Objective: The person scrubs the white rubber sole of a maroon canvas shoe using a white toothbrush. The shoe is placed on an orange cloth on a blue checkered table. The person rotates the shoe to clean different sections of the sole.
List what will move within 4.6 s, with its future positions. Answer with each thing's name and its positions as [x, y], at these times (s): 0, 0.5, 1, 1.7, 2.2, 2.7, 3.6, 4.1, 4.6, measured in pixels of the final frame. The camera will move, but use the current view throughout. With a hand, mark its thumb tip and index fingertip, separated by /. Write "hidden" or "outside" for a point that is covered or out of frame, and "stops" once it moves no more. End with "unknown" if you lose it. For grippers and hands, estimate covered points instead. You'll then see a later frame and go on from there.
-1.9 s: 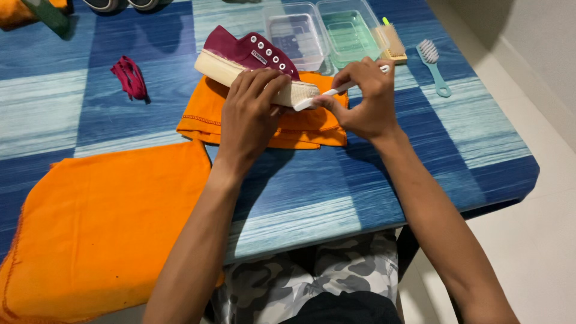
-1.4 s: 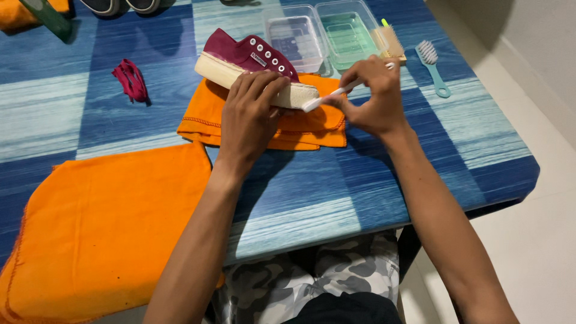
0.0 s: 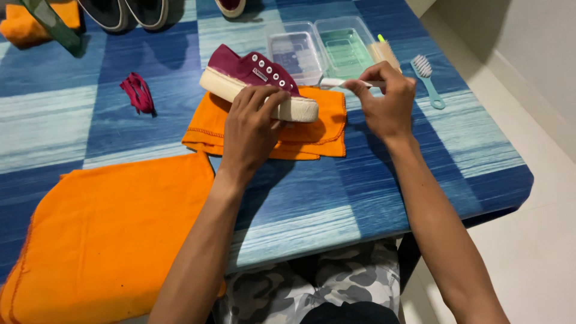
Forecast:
white toothbrush: [362, 84] [341, 63] [325, 65] [341, 56] [353, 60] [352, 67] [345, 91] [343, 101] [344, 98]
right hand: [340, 81]/[360, 80] [338, 60]/[349, 63] [320, 63]/[328, 64] [338, 56]/[343, 56] [344, 59]/[350, 58] [342, 64]/[349, 67] [322, 99]/[340, 90] [317, 114]/[338, 101] [320, 109]/[339, 99]

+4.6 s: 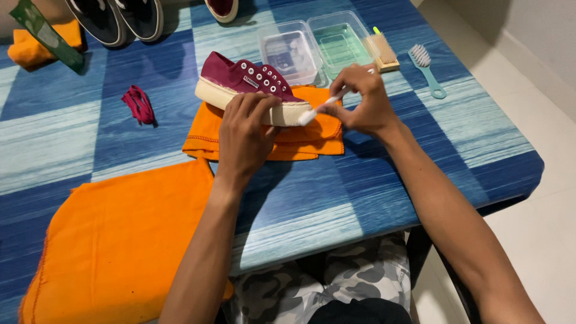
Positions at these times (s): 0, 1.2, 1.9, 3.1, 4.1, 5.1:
white toothbrush: [337, 96] [327, 104] [325, 99] [340, 92] [325, 101] [343, 93]
left hand: [276, 123]/[278, 101] [278, 123]/[276, 102] [278, 124]/[279, 101] [275, 128]/[275, 106] [273, 130]/[273, 109] [272, 129]/[272, 112]
right hand: [313, 109]/[332, 97] [302, 122]/[323, 106] [300, 108]/[322, 99] [315, 96]/[336, 92] [301, 114]/[322, 103] [322, 101]/[342, 92]

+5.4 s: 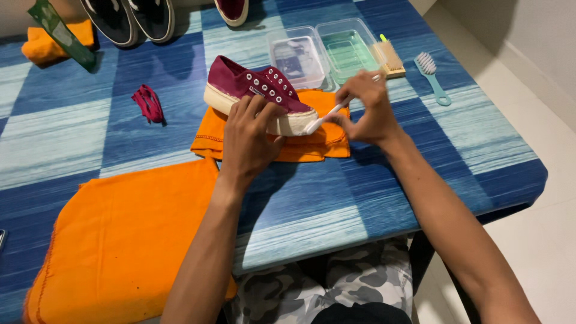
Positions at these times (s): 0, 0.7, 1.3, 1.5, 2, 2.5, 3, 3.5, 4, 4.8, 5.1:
maroon canvas shoe without laces: [257, 95] [254, 97] [250, 98] [247, 99] [242, 96] [242, 98] [248, 100] stops
white toothbrush: [340, 106] [344, 105] [336, 105] [343, 98] [341, 96] [340, 98] [329, 110] [335, 102] [337, 102] [330, 110] [334, 108]
left hand: [280, 133]/[280, 115] [301, 129]/[294, 115] [297, 117]/[286, 108] [297, 114]/[284, 107] [284, 113]/[276, 103] [289, 110]/[277, 106] [300, 112]/[286, 112] [300, 120]/[288, 116] [303, 122]/[289, 117] stops
right hand: [319, 118]/[338, 106] [322, 115]/[343, 104] [313, 116]/[333, 106] [322, 106]/[344, 97] [320, 102]/[341, 95] [320, 102]/[339, 96] [302, 120]/[325, 113] [311, 110]/[331, 102] [313, 111]/[335, 102] [305, 123]/[327, 112] [308, 118]/[329, 108]

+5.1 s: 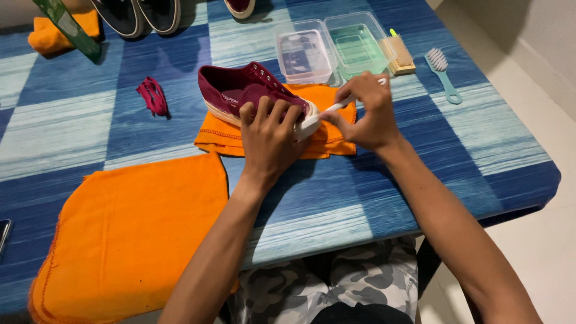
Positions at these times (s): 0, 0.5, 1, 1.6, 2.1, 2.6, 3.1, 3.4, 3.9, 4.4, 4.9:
maroon canvas shoe without laces: [256, 99] [255, 100] [254, 99] [251, 103] [250, 104] [247, 107] [246, 106] [246, 106] [252, 107] [253, 107] [248, 110]
left hand: [314, 120]/[298, 115] [313, 120]/[297, 114] [313, 120]/[296, 114] [312, 116]/[290, 106] [311, 114]/[289, 100] [309, 114]/[285, 100] [308, 113]/[284, 100] [305, 112]/[282, 98] [298, 135]/[287, 93] [310, 141]/[286, 94] [312, 127]/[282, 97]
right hand: [316, 115]/[338, 104] [312, 119]/[335, 108] [319, 111]/[340, 103] [318, 106]/[334, 104] [322, 109]/[337, 104] [324, 104]/[336, 104] [324, 105]/[335, 106] [327, 99]/[337, 102] [329, 99]/[342, 105] [327, 100]/[343, 99] [326, 107]/[343, 101]

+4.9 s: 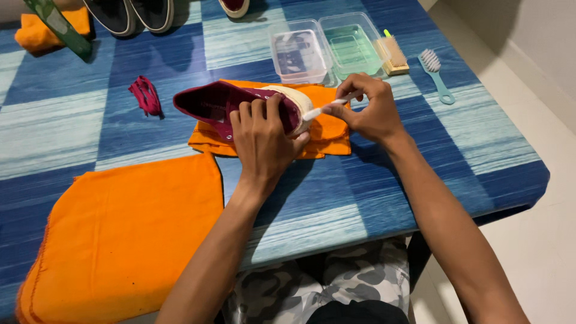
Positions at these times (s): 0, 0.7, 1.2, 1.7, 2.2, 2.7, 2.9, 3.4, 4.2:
left hand: [307, 127]/[277, 97] [303, 130]/[267, 107] [310, 133]/[267, 102] [313, 134]/[268, 104] stops
right hand: [321, 107]/[338, 101] [322, 99]/[339, 97] [323, 99]/[337, 100] [319, 103]/[333, 102] [310, 109]/[329, 104] [319, 99]/[336, 96] [313, 99]/[331, 98] [309, 99]/[329, 100] [313, 110]/[334, 104]

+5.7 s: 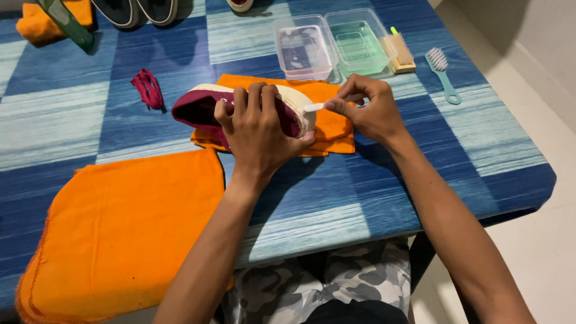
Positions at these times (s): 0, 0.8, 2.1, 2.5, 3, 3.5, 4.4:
white toothbrush: [344, 103] [350, 95] [351, 93] [344, 105] [350, 101] [347, 100] [355, 89]
right hand: [321, 101]/[337, 102] [327, 94]/[341, 98] [328, 90]/[341, 91] [321, 107]/[334, 105] [328, 102]/[344, 98] [326, 98]/[339, 97] [331, 88]/[350, 88]

